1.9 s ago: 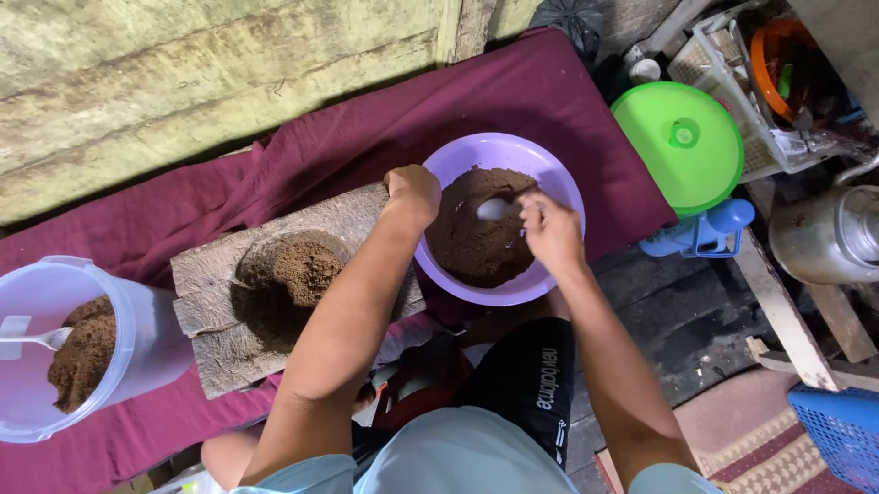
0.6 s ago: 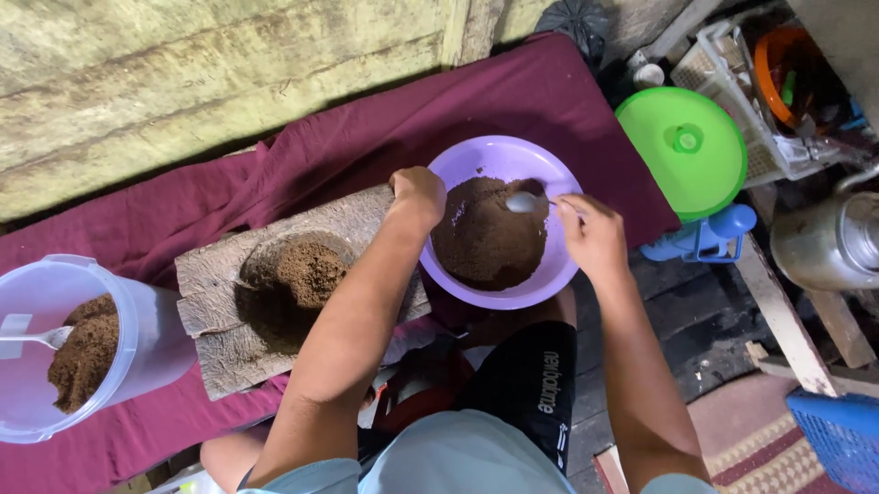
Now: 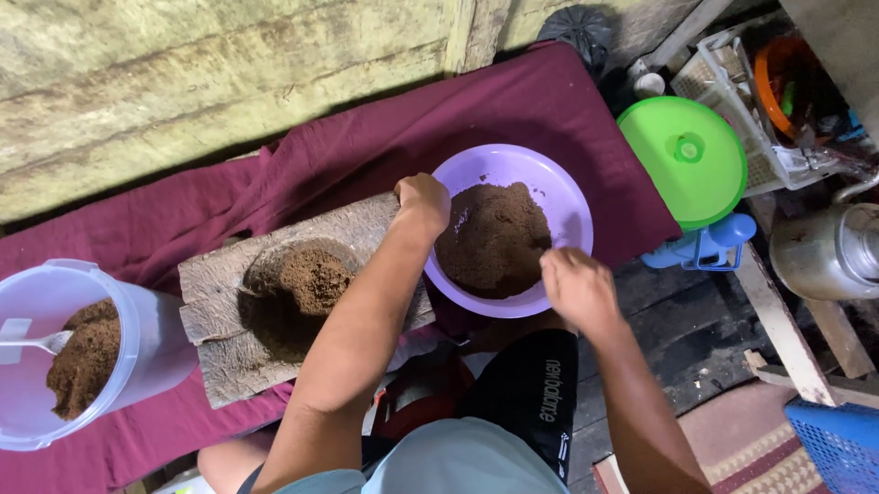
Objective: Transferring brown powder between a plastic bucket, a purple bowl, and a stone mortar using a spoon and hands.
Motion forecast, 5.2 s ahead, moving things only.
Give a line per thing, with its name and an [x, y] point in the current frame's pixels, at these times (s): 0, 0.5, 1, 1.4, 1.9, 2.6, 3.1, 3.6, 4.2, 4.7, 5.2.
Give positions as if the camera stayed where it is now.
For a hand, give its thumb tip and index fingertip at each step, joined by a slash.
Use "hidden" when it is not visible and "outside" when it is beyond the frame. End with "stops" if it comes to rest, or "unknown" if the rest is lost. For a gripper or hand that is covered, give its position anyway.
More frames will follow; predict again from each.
metal spoon: [544, 255] [553, 226] [551, 184] [320, 328] [312, 334] [333, 266] [327, 268] [297, 252] [430, 186] [524, 205] [506, 209]
left hand: [430, 204]/[429, 203] [430, 199]/[428, 199] [331, 231]/[341, 203] [237, 314]/[234, 270] [227, 316]/[230, 278] [229, 321]/[236, 279] [230, 321]/[235, 282] [200, 329]/[252, 285] [313, 225]/[373, 191] [482, 212]/[493, 195] [431, 191]/[431, 198]
right hand: [547, 260]/[547, 268] [569, 234]/[562, 229] [600, 186]/[578, 180] [333, 319]/[315, 331] [320, 323]/[313, 334] [342, 263]/[339, 266] [335, 245]/[333, 259] [302, 210]/[298, 230] [460, 135]/[445, 152] [543, 211]/[533, 205] [512, 226]/[502, 220]

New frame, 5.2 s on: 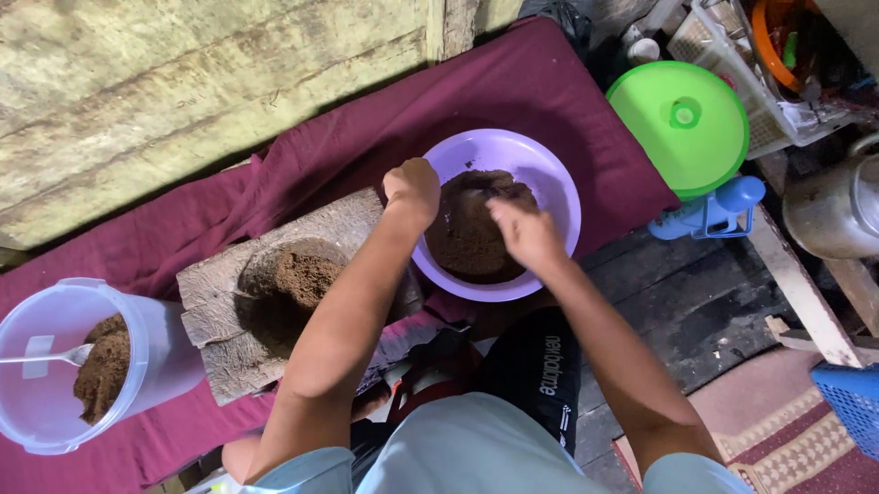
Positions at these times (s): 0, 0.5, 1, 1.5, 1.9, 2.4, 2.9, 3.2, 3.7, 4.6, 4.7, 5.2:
metal spoon: [489, 196] [491, 244] [499, 235] [466, 240] [488, 257] [519, 250] [467, 211] [530, 204] [505, 184] [527, 190] [522, 175] [511, 231]
left hand: [419, 185]/[420, 191] [418, 186]/[410, 172] [421, 181]/[415, 178] [419, 183]/[416, 181] stops
right hand: [497, 213]/[487, 208] [499, 242]/[492, 240] [506, 242]/[497, 240] [479, 251]/[467, 247] [499, 258]/[487, 257] [511, 263]/[510, 266] [469, 223]/[465, 223] [534, 215]/[531, 216] [512, 197]/[502, 194] [544, 198]/[533, 194] [533, 185]/[523, 180] [525, 229]/[519, 229]

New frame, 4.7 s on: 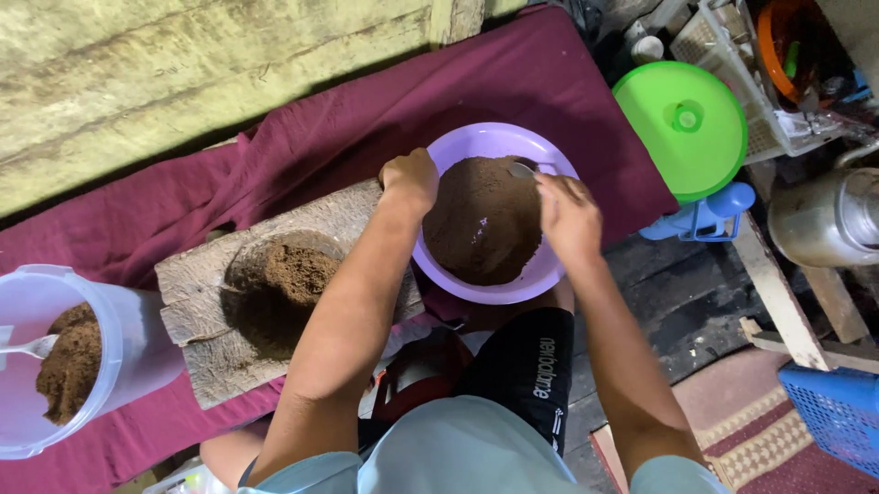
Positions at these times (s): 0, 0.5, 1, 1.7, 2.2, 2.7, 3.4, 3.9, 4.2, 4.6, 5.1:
metal spoon: [533, 174] [520, 233] [527, 179] [544, 214] [512, 189] [257, 350] [286, 242] [302, 269] [307, 267] [298, 259] [304, 237]
left hand: [418, 173]/[417, 175] [416, 175]/[416, 176] [415, 176]/[414, 177] [415, 164]/[416, 163] [333, 316]/[337, 278] [177, 362]/[188, 320] [177, 362]/[193, 325] [183, 363]/[198, 325] [184, 362]/[195, 327] [178, 358]/[166, 323] [211, 288]/[261, 235]
right hand: [544, 185]/[533, 180] [535, 232]/[528, 232] [534, 202]/[526, 196] [558, 227]/[549, 219] [549, 189]/[532, 189] [259, 353]/[270, 355] [301, 232]/[297, 232] [302, 254]/[314, 271] [311, 241]/[319, 258] [303, 220]/[304, 244] [309, 181]/[309, 213]

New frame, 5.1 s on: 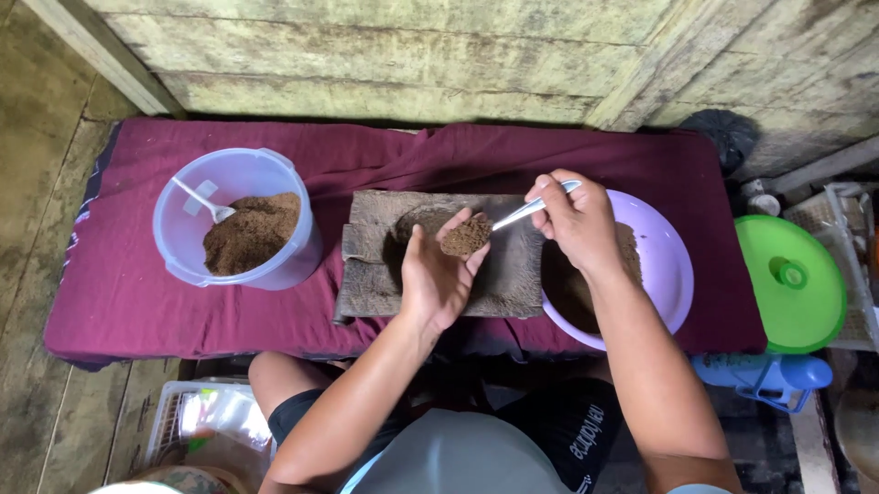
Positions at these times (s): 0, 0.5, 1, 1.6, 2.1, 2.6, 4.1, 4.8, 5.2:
metal spoon: [512, 217] [713, 249] [672, 300] [679, 272] [667, 306] [676, 270] [468, 220] [470, 244] [475, 218]
left hand: [415, 225]/[468, 204] [576, 222]/[603, 215] [552, 201]/[545, 205] [545, 217]/[541, 217] [543, 218]/[539, 217] [543, 216]/[539, 216] [377, 254]/[396, 224] [373, 255]/[395, 229] [359, 239]/[372, 209]
right hand: [541, 179]/[526, 201] [781, 231]/[746, 240] [668, 305]/[669, 308] [684, 277]/[676, 278] [670, 309]/[664, 310] [684, 282]/[677, 274] [476, 226]/[463, 225] [483, 229]/[479, 242] [494, 193]/[485, 207]

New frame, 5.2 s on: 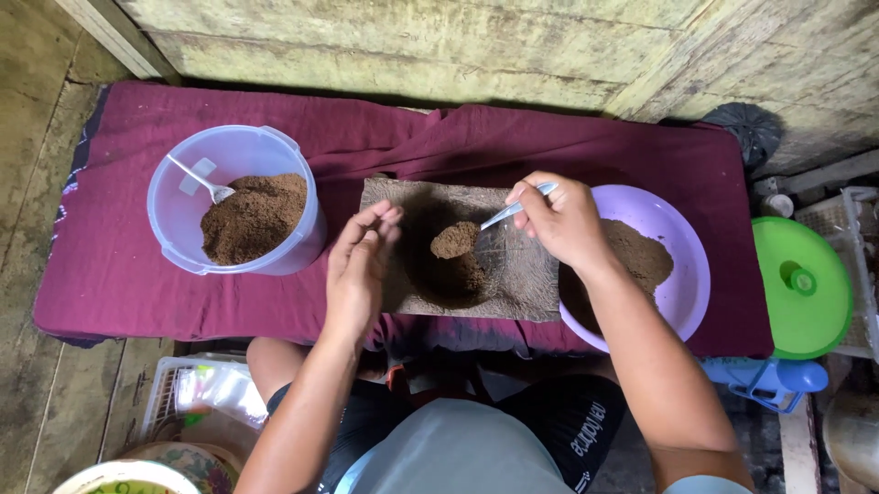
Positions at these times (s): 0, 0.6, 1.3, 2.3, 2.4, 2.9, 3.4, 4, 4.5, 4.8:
metal spoon: [497, 217] [563, 211] [716, 283] [644, 289] [660, 270] [660, 297] [687, 250] [660, 307] [677, 287] [703, 278]
left hand: [372, 235]/[386, 202] [451, 223]/[510, 207] [646, 215]/[650, 210] [569, 206]/[563, 208] [570, 204]/[565, 205] [575, 203]/[571, 201] [575, 203]/[568, 203] [569, 207]/[563, 207] [571, 205]/[564, 206] [575, 200]/[569, 199]
right hand: [520, 190]/[509, 206] [595, 178]/[580, 197] [718, 305]/[709, 296] [654, 298]/[644, 295] [672, 288]/[662, 281] [681, 303]/[667, 303] [691, 269]/[684, 259] [671, 312]/[658, 315] [692, 300]/[681, 294] [727, 298]/[718, 285]

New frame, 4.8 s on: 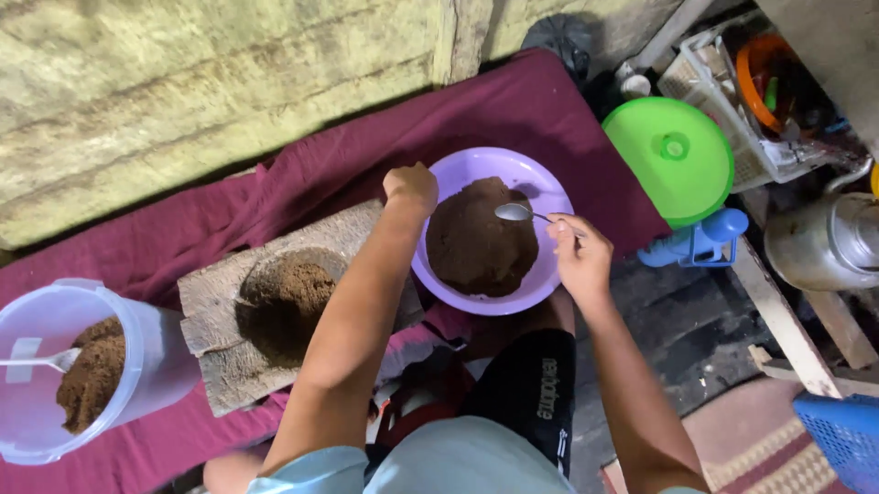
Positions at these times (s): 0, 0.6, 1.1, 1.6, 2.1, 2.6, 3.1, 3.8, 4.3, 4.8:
metal spoon: [537, 215] [413, 245] [290, 287] [279, 351] [261, 340] [271, 295] [311, 283] [302, 271] [277, 273] [471, 180]
left hand: [420, 190]/[418, 190] [225, 298]/[219, 262] [212, 351]/[206, 304] [212, 351]/[208, 304] [209, 355]/[206, 303] [210, 357]/[206, 303] [213, 356]/[209, 304] [210, 367]/[192, 327] [207, 323]/[253, 273] [333, 235]/[380, 205]
right hand: [564, 224]/[552, 217] [424, 245]/[416, 248] [295, 295]/[288, 304] [290, 338]/[283, 354] [274, 333]/[262, 346] [278, 300]/[267, 305] [315, 280]/[318, 288] [304, 241]/[306, 259] [276, 240]/[278, 263] [496, 140]/[482, 161]

